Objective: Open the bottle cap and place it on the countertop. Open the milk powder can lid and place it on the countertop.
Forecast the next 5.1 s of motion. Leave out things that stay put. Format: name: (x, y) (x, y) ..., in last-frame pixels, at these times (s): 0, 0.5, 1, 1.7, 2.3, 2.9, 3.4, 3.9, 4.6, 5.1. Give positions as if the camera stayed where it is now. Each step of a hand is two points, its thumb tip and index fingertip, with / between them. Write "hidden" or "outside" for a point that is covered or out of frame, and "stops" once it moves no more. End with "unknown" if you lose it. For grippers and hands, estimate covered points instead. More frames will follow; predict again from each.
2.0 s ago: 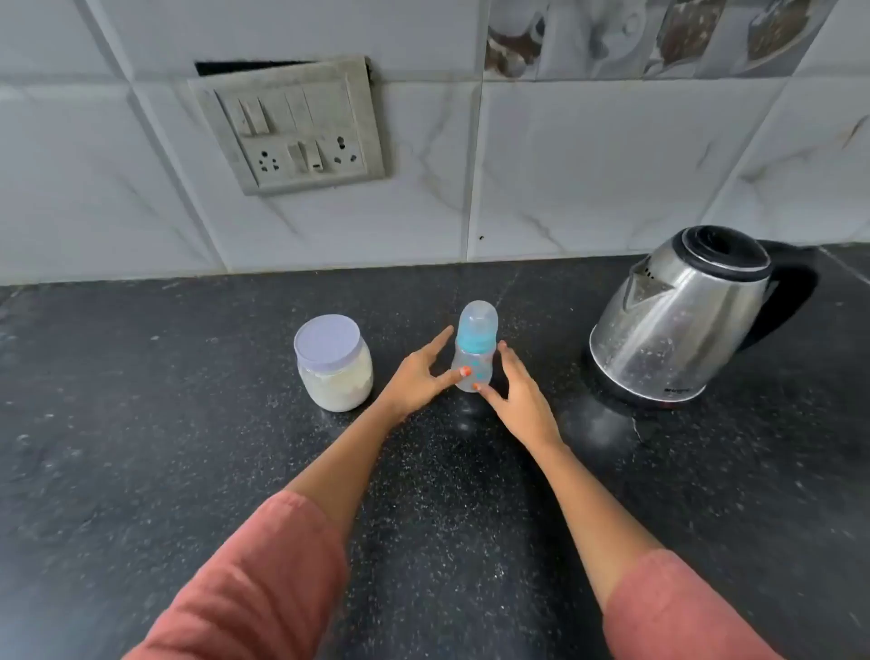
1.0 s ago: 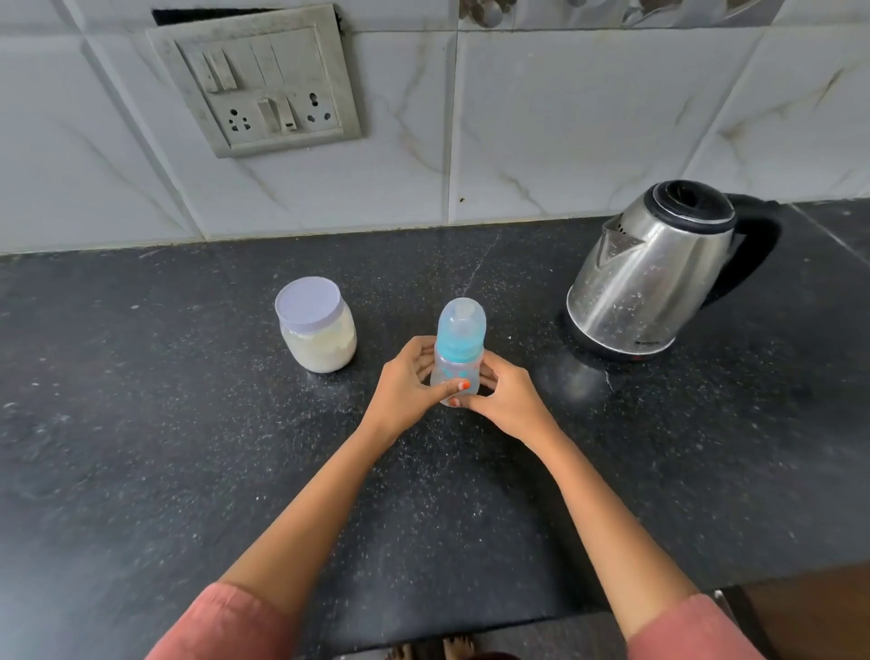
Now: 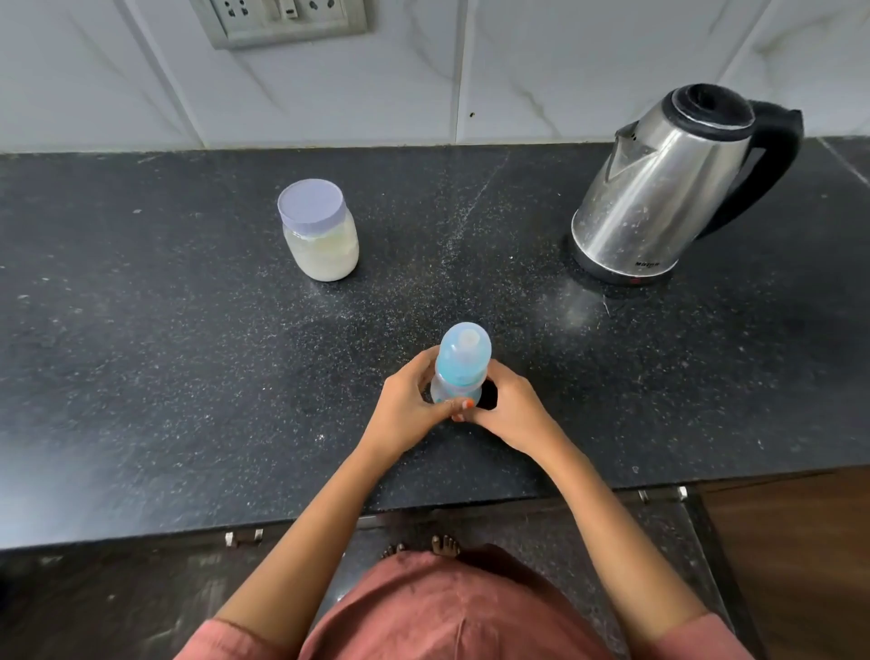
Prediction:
clear baby bottle: (455, 395) (449, 394) (448, 391) (455, 391) (454, 392) (455, 391) (456, 390) (455, 390) (459, 374) (458, 375)
blue bottle cap with clear dome: (464, 354) (457, 354) (451, 360) (461, 355) (459, 359) (461, 360) (463, 359) (462, 354) (563, 354) (570, 387)
left hand: (472, 403)/(452, 346) (472, 401)/(458, 357) (468, 403)/(461, 372) (470, 406)/(458, 354) stops
right hand: (451, 416)/(456, 360) (433, 376)/(454, 309) (451, 378)/(434, 345) (466, 376)/(437, 346) (465, 366)/(435, 336) (477, 365)/(427, 357) (477, 364)/(431, 341) (458, 378)/(431, 326) (555, 365)/(555, 320) (562, 402)/(562, 356)

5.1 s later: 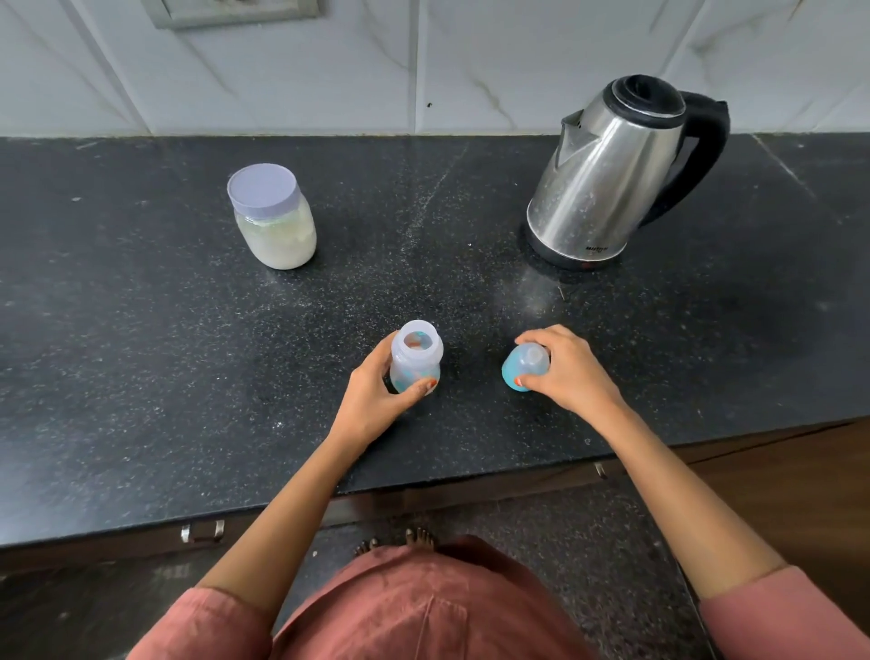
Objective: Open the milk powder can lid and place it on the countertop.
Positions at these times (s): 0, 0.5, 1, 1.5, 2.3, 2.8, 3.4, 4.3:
milk powder jar: (276, 234) (276, 234) (276, 234) (276, 236) (253, 330) (245, 384) stops
lavender jar lid: (262, 189) (262, 189) (262, 189) (262, 190) (246, 278) (238, 338) (218, 335) (222, 351)
left hand: (432, 380)/(417, 332) (426, 389)/(390, 319) (287, 298)/(241, 258) (289, 251)/(246, 199) (275, 345)/(238, 268) (277, 405)/(223, 325) (286, 391)/(233, 319) (274, 392)/(245, 325)
right hand: (517, 380)/(518, 337) (456, 325)/(456, 300) (339, 247)/(340, 215) (269, 239)/(285, 182) (256, 338)/(279, 252) (239, 397)/(265, 298) (197, 384)/(242, 281) (246, 384)/(188, 337)

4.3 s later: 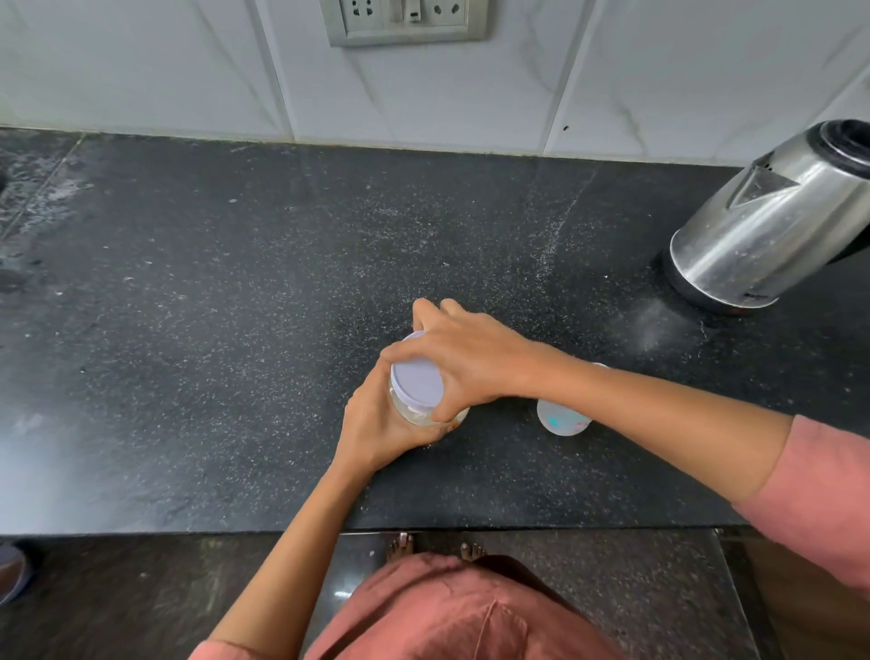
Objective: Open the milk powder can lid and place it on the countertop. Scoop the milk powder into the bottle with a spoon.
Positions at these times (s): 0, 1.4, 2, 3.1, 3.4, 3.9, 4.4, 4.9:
milk powder jar: (424, 412) (421, 411) (425, 411) (432, 378) (432, 378) (433, 379) (423, 389) (421, 390)
lavender jar lid: (419, 377) (414, 376) (414, 372) (430, 296) (430, 309) stops
right hand: (431, 410)/(376, 356) (405, 405)/(375, 367) (401, 405)/(374, 346) (428, 321)/(405, 268) (432, 336)/(411, 286) (455, 300)/(437, 304) (427, 373)/(425, 353) (430, 346)/(422, 338)

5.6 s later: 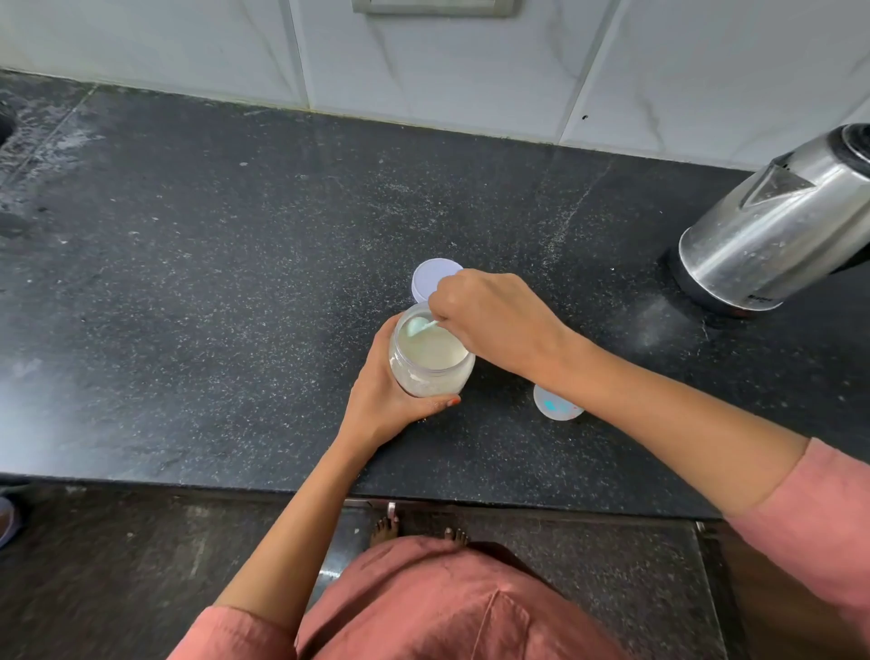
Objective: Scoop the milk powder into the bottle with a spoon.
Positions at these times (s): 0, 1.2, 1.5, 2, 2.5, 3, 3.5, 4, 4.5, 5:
light blue measuring spoon: (424, 325) (434, 358) (440, 360) (433, 355) (430, 353) (429, 350) (441, 343) (463, 332) (465, 334) (470, 331)
left hand: (461, 398)/(422, 310) (460, 399)/(415, 313) (462, 398)/(418, 313) (461, 399)/(419, 313) (460, 399)/(420, 314) (461, 398)/(419, 314) (460, 398)/(419, 315) (460, 397)/(421, 316) (461, 399)/(419, 315) (446, 393)/(399, 317)
right hand: (457, 297)/(447, 309) (430, 340)/(433, 343) (432, 343)/(432, 347) (427, 329)/(432, 336) (425, 329)/(430, 338) (421, 327)/(427, 334) (449, 317)/(448, 319) (491, 312)/(487, 312) (492, 319)/(489, 317) (496, 312)/(490, 311)

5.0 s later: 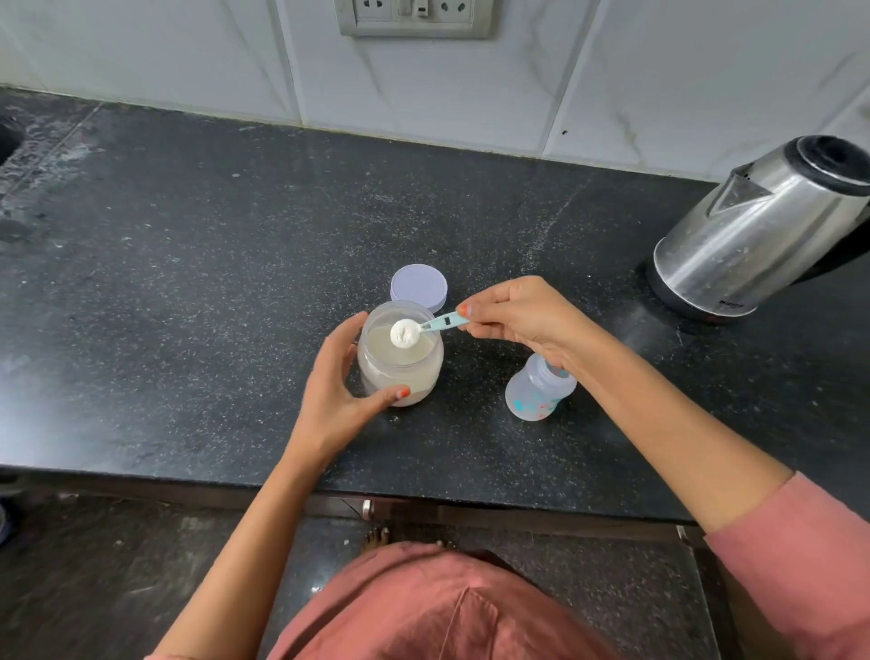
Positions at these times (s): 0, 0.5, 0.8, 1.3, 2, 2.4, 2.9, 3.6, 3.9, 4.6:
clear baby bottle: (540, 386) (540, 386) (540, 386) (530, 386) (383, 405) (333, 372) (347, 351) (360, 345) (363, 345) (367, 344)
light blue measuring spoon: (430, 327) (429, 320) (425, 320) (429, 316) (434, 321) (435, 315) (425, 285) (404, 296) (408, 299) (412, 293)
left hand: (411, 389)/(370, 316) (493, 421)/(487, 380) (559, 420)/(527, 346) (554, 412)/(540, 355) (425, 431)/(389, 365) (375, 395)/(330, 342) (383, 371)/(340, 302) (394, 357)/(359, 297) (403, 359)/(373, 297) (405, 359)/(382, 302)
right hand: (461, 312)/(457, 311) (459, 300)/(454, 301) (457, 300)/(451, 300) (460, 299)/(456, 298) (463, 308)/(460, 309) (469, 306)/(464, 303) (466, 279)/(464, 276) (448, 310)/(442, 305) (451, 315)/(451, 316) (457, 315)/(457, 316)

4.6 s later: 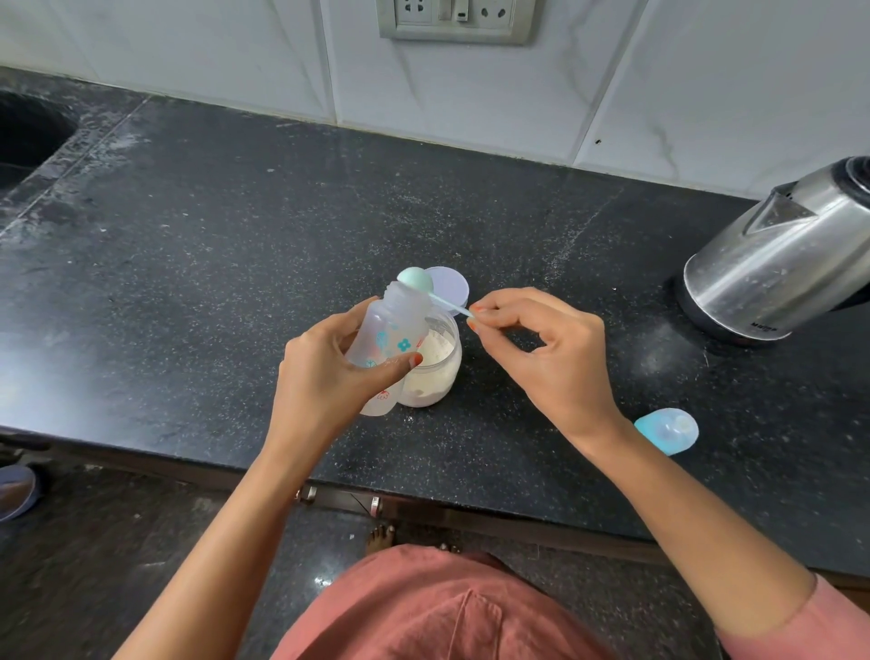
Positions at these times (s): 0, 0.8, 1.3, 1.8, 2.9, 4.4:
clear baby bottle: (387, 343) (384, 342) (379, 336) (377, 333) (360, 359) (561, 355)
light blue measuring spoon: (435, 295) (441, 287) (454, 277) (444, 304) (444, 314) (445, 347)
left hand: (423, 361)/(404, 302) (420, 359)/(395, 294) (408, 361)/(379, 299) (407, 362)/(380, 301) (398, 388)/(365, 322) (586, 395)/(569, 317)
right hand: (478, 320)/(478, 321) (478, 313)/(475, 304) (489, 314)/(499, 310) (471, 342)/(478, 338) (483, 318)/(482, 315) (609, 334)/(609, 323)

